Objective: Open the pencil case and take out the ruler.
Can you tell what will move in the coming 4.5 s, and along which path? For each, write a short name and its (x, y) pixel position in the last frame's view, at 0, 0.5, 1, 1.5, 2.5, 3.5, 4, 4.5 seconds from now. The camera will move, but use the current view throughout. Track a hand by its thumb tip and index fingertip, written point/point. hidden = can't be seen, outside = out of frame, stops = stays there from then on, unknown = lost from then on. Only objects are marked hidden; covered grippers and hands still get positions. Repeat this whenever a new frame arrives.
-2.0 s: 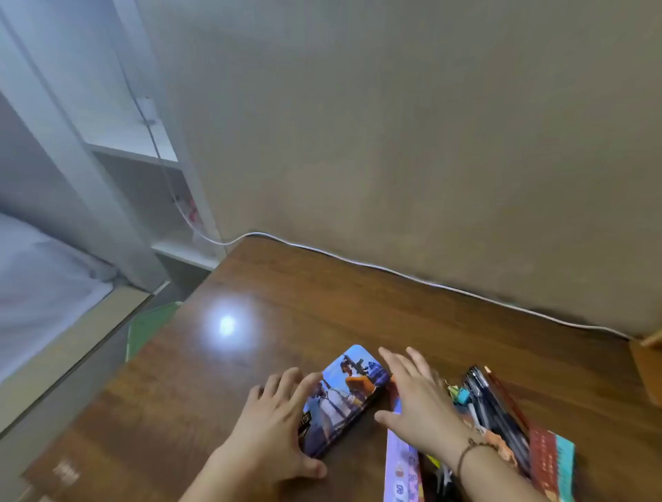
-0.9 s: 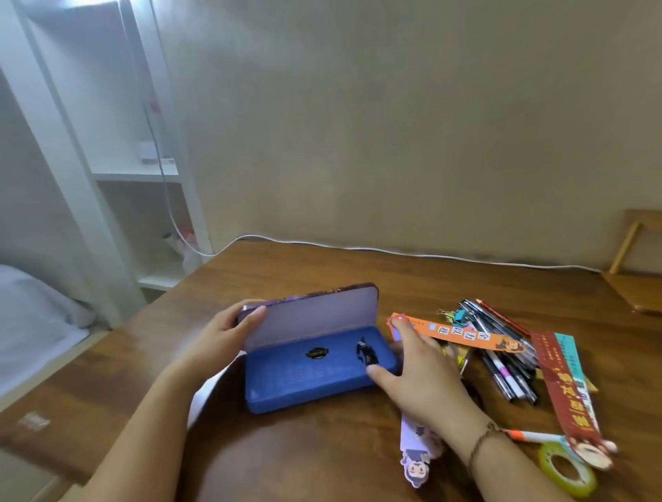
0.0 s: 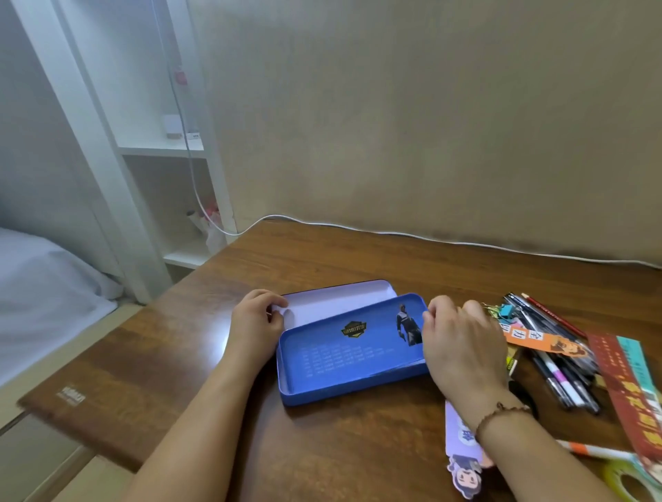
blue tin pencil case: (336, 316) (319, 320) stops
blue inner tray: (354, 349) (339, 404) stops
lilac bookmark: (462, 440) (462, 440) (462, 440) (431, 408) (395, 326) (382, 301) (363, 265) hidden
blue-purple bookmark: (455, 330) (455, 330) (455, 330) (455, 330) (453, 388) (474, 244) (401, 291) (394, 301)
red bookmark: hidden (487, 388) (487, 388) (487, 388) (487, 388) (487, 388) (487, 388) (470, 385)
left hand: (270, 313)/(285, 307) (257, 297)/(262, 295) (328, 276)/(319, 256) (434, 315)/(433, 301) (403, 305)/(419, 298) (389, 306)/(393, 284) (397, 301)/(402, 292) (400, 304)/(395, 291)
right hand: (429, 303)/(430, 313) (413, 348)/(415, 355) (452, 320)/(472, 321) (447, 330)/(461, 327) (426, 345)/(438, 300) (504, 286)/(518, 286) (407, 331)/(416, 318) (435, 340)/(447, 315)

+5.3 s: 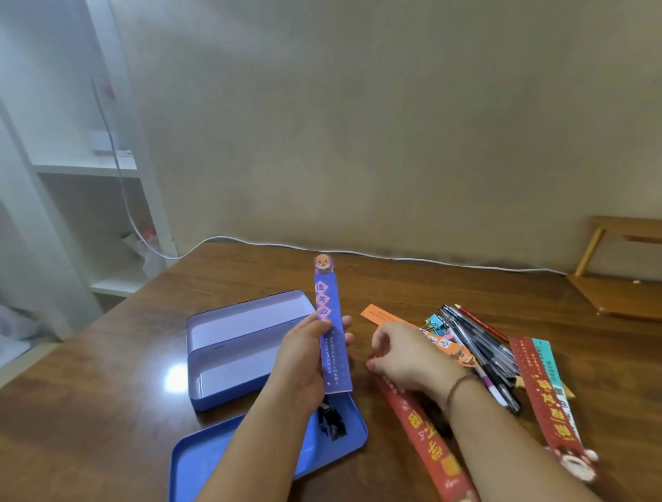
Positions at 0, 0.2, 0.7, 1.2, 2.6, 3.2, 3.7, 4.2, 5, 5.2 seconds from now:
red bookmark: (424, 435) (409, 373) (341, 327) (350, 339) (376, 488) (374, 477) (382, 486) hidden hidden hidden
orange bookmark: (422, 335) (422, 335) (422, 335) (424, 325) (402, 393) (406, 393) (419, 398) hidden hidden hidden
dark red bookmark: (548, 406) (548, 406) (548, 406) (548, 406) (562, 415) (564, 379) (515, 360) (388, 414) (425, 358) (427, 355)
teal bookmark: (554, 378) (554, 378) (554, 378) (554, 378) (554, 378) (554, 378) (554, 378) (554, 378) (554, 378) (594, 401)
left hand: (330, 323)/(341, 310) (328, 324)/(339, 311) (335, 313)/(351, 309) (343, 314)/(366, 320) (392, 335)/(418, 357) (397, 342)/(426, 364) (414, 335)/(444, 367) (411, 336)/(433, 374) (416, 346)/(458, 371) (415, 344)/(458, 362)
right hand: (364, 359)/(369, 348) (428, 302)/(420, 291) (342, 375)/(357, 384) (455, 334)/(463, 338) (507, 356)/(541, 378) (579, 390)/(589, 400) (537, 353)/(539, 358) (396, 352)/(401, 300) (560, 346)/(578, 353) (552, 403)/(592, 416)

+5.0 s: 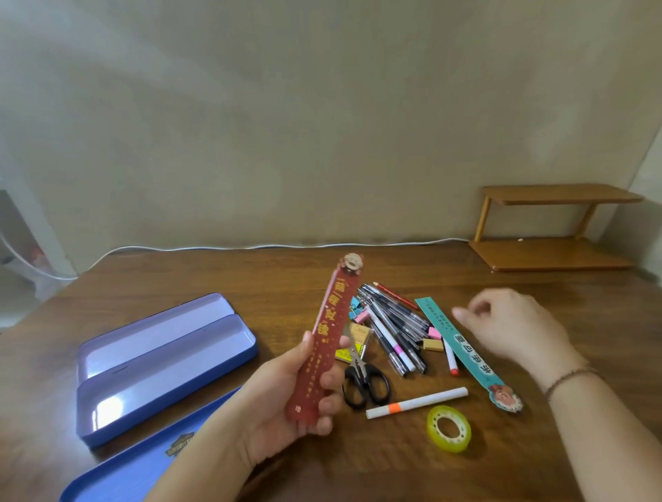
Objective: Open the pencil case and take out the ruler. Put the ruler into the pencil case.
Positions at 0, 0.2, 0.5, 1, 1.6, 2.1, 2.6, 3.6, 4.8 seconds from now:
dark red bookmark: (325, 340) (325, 336) (326, 337) (364, 331) hidden hidden hidden hidden hidden
teal bookmark: (465, 352) (463, 348) (458, 298) (346, 382) (340, 482) (269, 443) (123, 370) (139, 369) (237, 361)
left hand: (319, 329)/(360, 345) (318, 327)/(359, 336) (317, 330)/(356, 353) (348, 356)/(381, 396) (335, 476)/(326, 453) (246, 460)/(239, 466) (117, 380)/(113, 393) (112, 394)/(119, 356) (191, 394)/(198, 364)
right hand: (449, 305)/(466, 308) (448, 356)/(480, 360) (467, 321)/(472, 315) (378, 355)/(360, 320) (377, 498)/(354, 466) (321, 403)/(310, 395) (180, 371)/(162, 344) (182, 355)/(179, 349) (340, 347)/(346, 349)

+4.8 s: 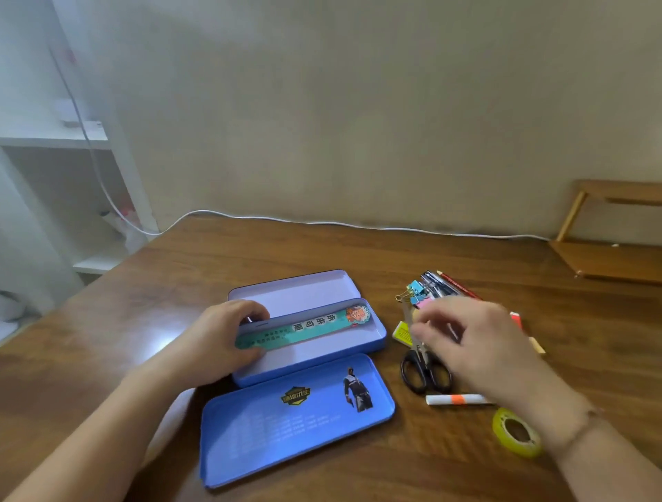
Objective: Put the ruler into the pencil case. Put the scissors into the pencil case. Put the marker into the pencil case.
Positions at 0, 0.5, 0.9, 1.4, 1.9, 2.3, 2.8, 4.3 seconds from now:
black-handled scissors: (421, 357) (416, 355) (413, 408) (410, 407) (299, 306) (272, 299) (279, 342) (288, 350)
white marker with pink band: (448, 323) (448, 323) (448, 323) (448, 323) (448, 323) (448, 323) (448, 323) (319, 316)
left hand: (259, 350)/(268, 323) (274, 332)/(276, 314) (279, 318)/(277, 306) (273, 313)/(275, 304) (298, 308)/(304, 291) (259, 282)/(268, 280) (300, 379)/(298, 296) (238, 304)/(248, 302)
right hand: (411, 329)/(417, 332) (400, 341)/(436, 359) (420, 333)/(431, 340) (384, 376)/(412, 398) (315, 271)/(321, 297) (318, 280)/(306, 268) (304, 327)/(293, 325) (339, 318)/(350, 318)

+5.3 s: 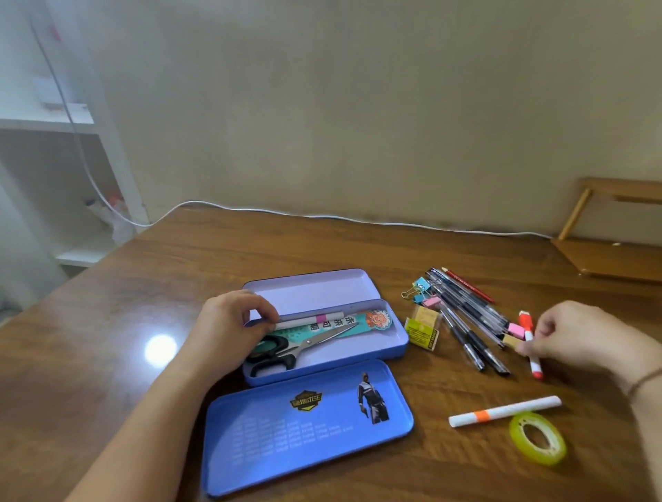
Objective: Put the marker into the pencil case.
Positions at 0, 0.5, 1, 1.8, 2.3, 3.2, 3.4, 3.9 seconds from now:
white marker with pink band: (305, 322) (319, 321) stops
white marker with red cap: (531, 344) (525, 291) (311, 325) (320, 330) stops
white marker with orange band: (506, 411) (506, 411) (506, 411) (506, 411) (506, 411) (495, 408) (504, 425) (468, 376)
left hand: (270, 325)/(279, 325) (291, 334)/(294, 330) (282, 337)/(287, 321) (289, 337)/(294, 334) (297, 345)/(300, 345) (308, 356)/(311, 345) (309, 358)/(314, 345) (313, 357)/(323, 328)
right hand: (511, 349)/(541, 357) (521, 310)/(543, 325) (337, 318)/(344, 317) (365, 331)/(362, 325) (471, 310)/(466, 309) (483, 405)/(479, 399) (478, 411)/(476, 403) (455, 385)/(457, 379)

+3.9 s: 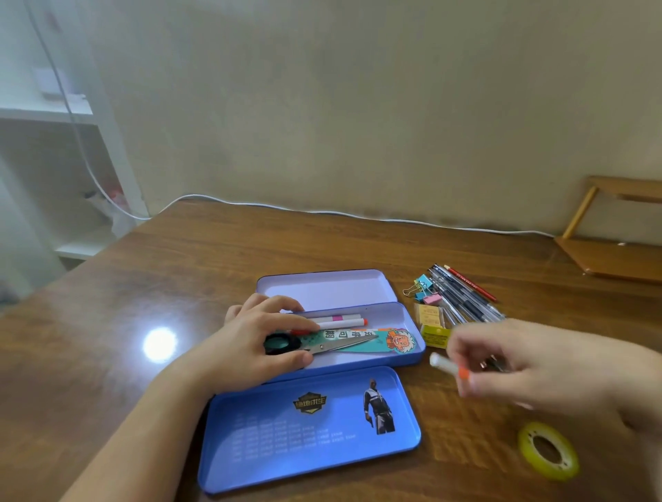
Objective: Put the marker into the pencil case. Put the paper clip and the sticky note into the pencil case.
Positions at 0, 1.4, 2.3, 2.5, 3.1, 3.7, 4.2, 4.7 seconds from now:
white marker with orange band: (471, 376) (331, 330) (348, 330) stops
teal binder clip: (423, 282) (423, 282) (423, 282) (423, 282) (427, 263) (394, 317) stops
left hand: (312, 354)/(323, 325) (307, 353)/(309, 323) (312, 376)/(318, 305) (310, 376)/(318, 305) (310, 375)/(317, 308) (310, 371)/(321, 328) (310, 372)/(325, 327) (312, 371)/(321, 315)
right hand: (458, 385)/(460, 379) (329, 329)/(328, 325) (493, 291)/(481, 284) (442, 283)/(436, 274) (428, 258)/(427, 253) (392, 302)/(386, 301) (392, 287)/(391, 292) (412, 293)/(408, 289)

